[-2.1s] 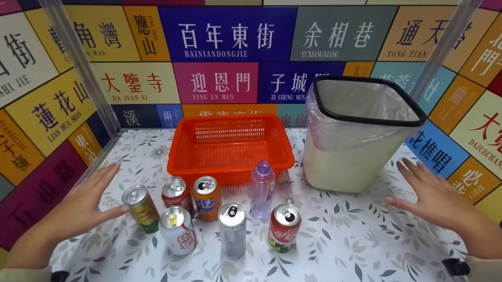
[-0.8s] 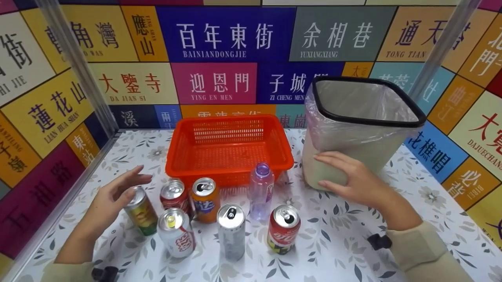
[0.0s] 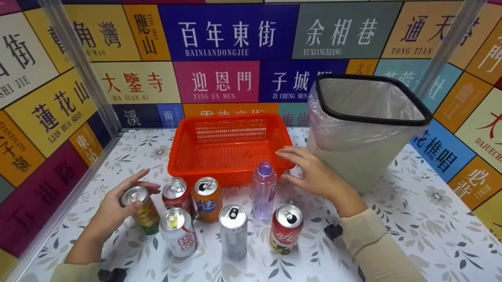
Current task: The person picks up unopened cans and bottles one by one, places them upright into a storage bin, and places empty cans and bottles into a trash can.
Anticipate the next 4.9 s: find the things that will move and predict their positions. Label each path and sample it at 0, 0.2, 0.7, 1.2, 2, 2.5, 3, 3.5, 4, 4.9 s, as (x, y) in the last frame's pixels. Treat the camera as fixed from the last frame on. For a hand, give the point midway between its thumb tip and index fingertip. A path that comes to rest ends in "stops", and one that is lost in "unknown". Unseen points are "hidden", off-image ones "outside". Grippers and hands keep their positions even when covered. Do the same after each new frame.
yellow and green slim can: (142, 210) (142, 210) (143, 210) (143, 210) (144, 210) (143, 210) (141, 208) (134, 198) (136, 166) (182, 112)
left hand: (155, 178) (155, 180) (158, 185) (159, 193) (161, 194) (160, 196) (157, 191) (152, 179) (153, 145) (197, 85)
right hand: (284, 162) (281, 160) (272, 162) (272, 167) (279, 168) stops

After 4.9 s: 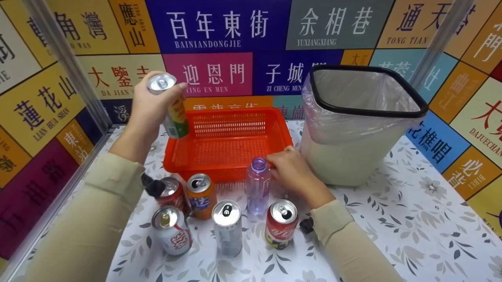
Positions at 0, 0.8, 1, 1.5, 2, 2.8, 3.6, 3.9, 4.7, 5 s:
yellow and green slim can: (170, 107) (182, 99) (185, 107) (193, 115) (192, 116) (192, 119) (198, 126) stops
left hand: (186, 78) (194, 72) (197, 83) (203, 92) (201, 94) (203, 100) (208, 109) (208, 111) (209, 112) (207, 106)

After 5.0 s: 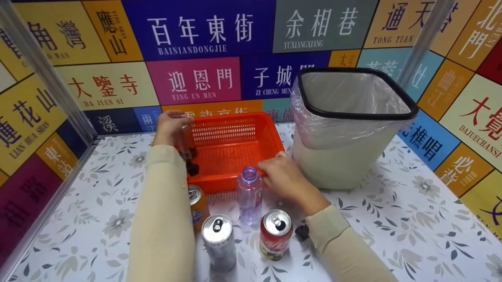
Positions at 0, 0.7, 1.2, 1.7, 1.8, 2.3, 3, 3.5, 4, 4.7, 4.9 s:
left hand: (194, 114) (175, 89) (167, 83) (166, 98) (166, 102) (154, 121) (139, 165) (150, 185) (162, 197) (175, 199) (175, 200)

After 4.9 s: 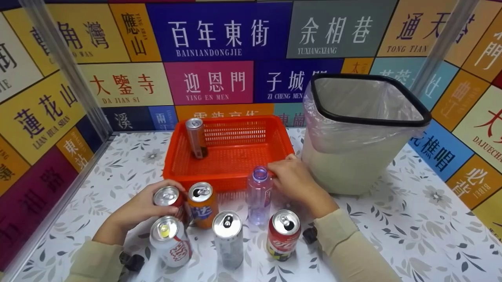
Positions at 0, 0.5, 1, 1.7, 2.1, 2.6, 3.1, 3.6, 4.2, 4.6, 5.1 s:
red Coca-Cola can: (170, 204) (170, 205) (168, 205) (156, 204) (149, 204) (129, 195) (123, 187) (126, 161) (151, 145) (164, 141) (175, 134)
left hand: (187, 196) (187, 197) (185, 197) (172, 195) (164, 193) (146, 182) (136, 173) (132, 141) (162, 122) (174, 119) (186, 113)

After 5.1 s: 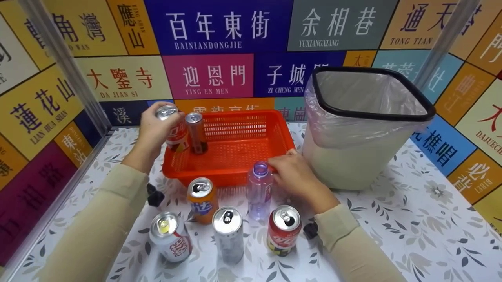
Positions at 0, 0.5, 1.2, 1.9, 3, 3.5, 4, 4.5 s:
red Coca-Cola can: (174, 129) (182, 130) (189, 137) (194, 143) (199, 149) stops
left hand: (185, 108) (193, 109) (202, 118) (207, 124) (215, 134) (212, 134) (211, 132) (205, 131)

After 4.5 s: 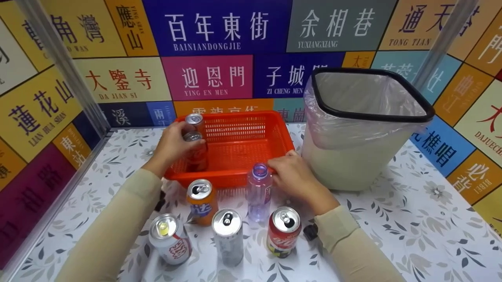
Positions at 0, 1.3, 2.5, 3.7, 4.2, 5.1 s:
left hand: (205, 132) (180, 140) (164, 178) (178, 222) (185, 227) (184, 230)

